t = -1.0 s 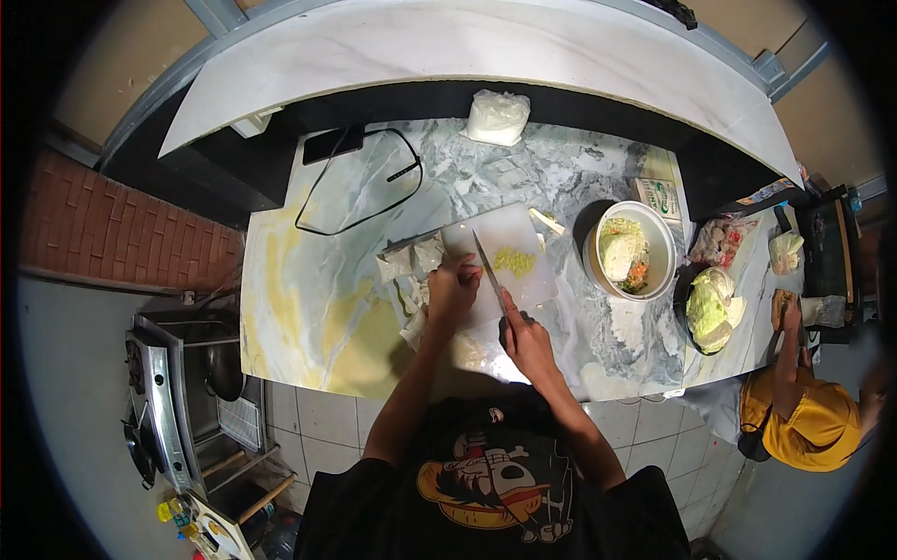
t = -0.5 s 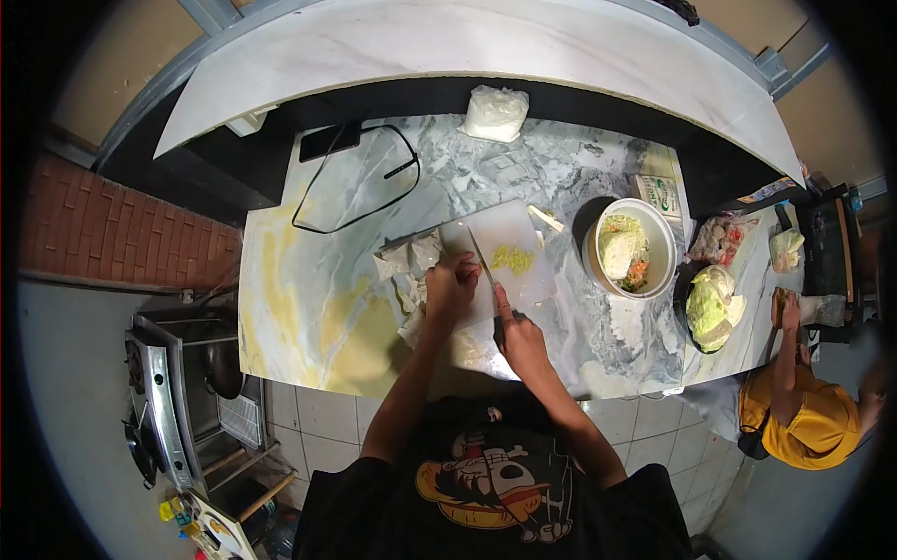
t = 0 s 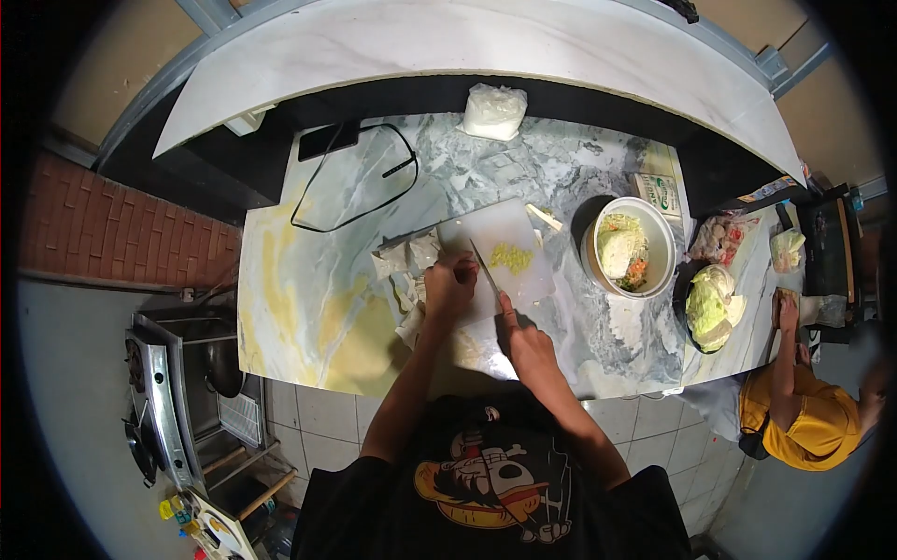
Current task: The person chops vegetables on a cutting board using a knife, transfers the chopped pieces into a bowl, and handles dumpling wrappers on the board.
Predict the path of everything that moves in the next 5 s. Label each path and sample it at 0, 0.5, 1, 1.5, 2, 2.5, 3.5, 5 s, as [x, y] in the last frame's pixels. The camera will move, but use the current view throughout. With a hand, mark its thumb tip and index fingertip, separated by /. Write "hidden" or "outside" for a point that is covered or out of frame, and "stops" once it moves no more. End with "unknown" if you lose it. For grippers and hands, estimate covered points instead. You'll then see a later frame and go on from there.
kitchen knife with dark handle: [493, 286] [493, 278] [519, 294] [546, 288] [552, 288] [541, 291] [498, 289] [660, 285]
pile of chopped yellow-green vegetables: [510, 258] [510, 258] [510, 258] [510, 258] [510, 258] [500, 260] [487, 260] [641, 264]
left hand: [474, 269]/[471, 255] [474, 269]/[474, 261] [477, 270]/[475, 261] [492, 278]/[488, 257] [484, 249]/[483, 229] [475, 246]/[488, 233] [468, 248]/[482, 229] [653, 230]/[649, 199]
right hand: [519, 342]/[512, 293] [514, 328]/[506, 279] [538, 333]/[535, 294] [555, 316]/[556, 284] [563, 308]/[563, 279] [554, 316]/[554, 286] [507, 317]/[506, 288] [653, 320]/[668, 289]

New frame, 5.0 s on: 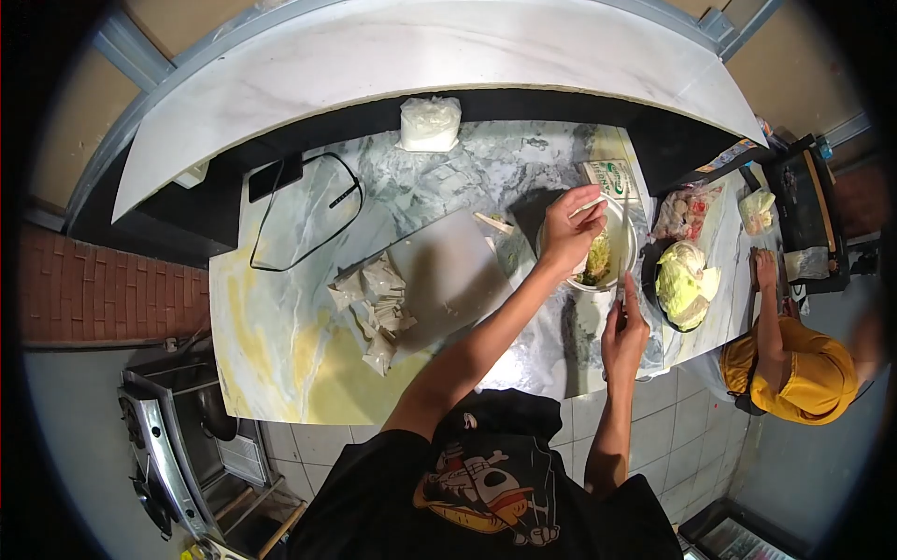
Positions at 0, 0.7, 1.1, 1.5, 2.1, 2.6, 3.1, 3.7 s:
kitchen knife with dark handle: [622, 274] [609, 281] [618, 260] [492, 272] [473, 258] [478, 267] stops
left hand: [605, 220]/[597, 188] [600, 238]/[601, 214] [507, 190]/[508, 178] [453, 307]/[451, 285] [454, 315]/[454, 304] [471, 299]/[471, 294] [463, 312]/[464, 307] [425, 354]/[423, 334]
right hand: [620, 311]/[631, 278] [612, 299]/[620, 275] [610, 305]/[623, 273] [507, 314]/[508, 282] [484, 288]/[489, 261] [524, 303]/[522, 302] [516, 307]/[511, 292] [498, 248]/[500, 224]

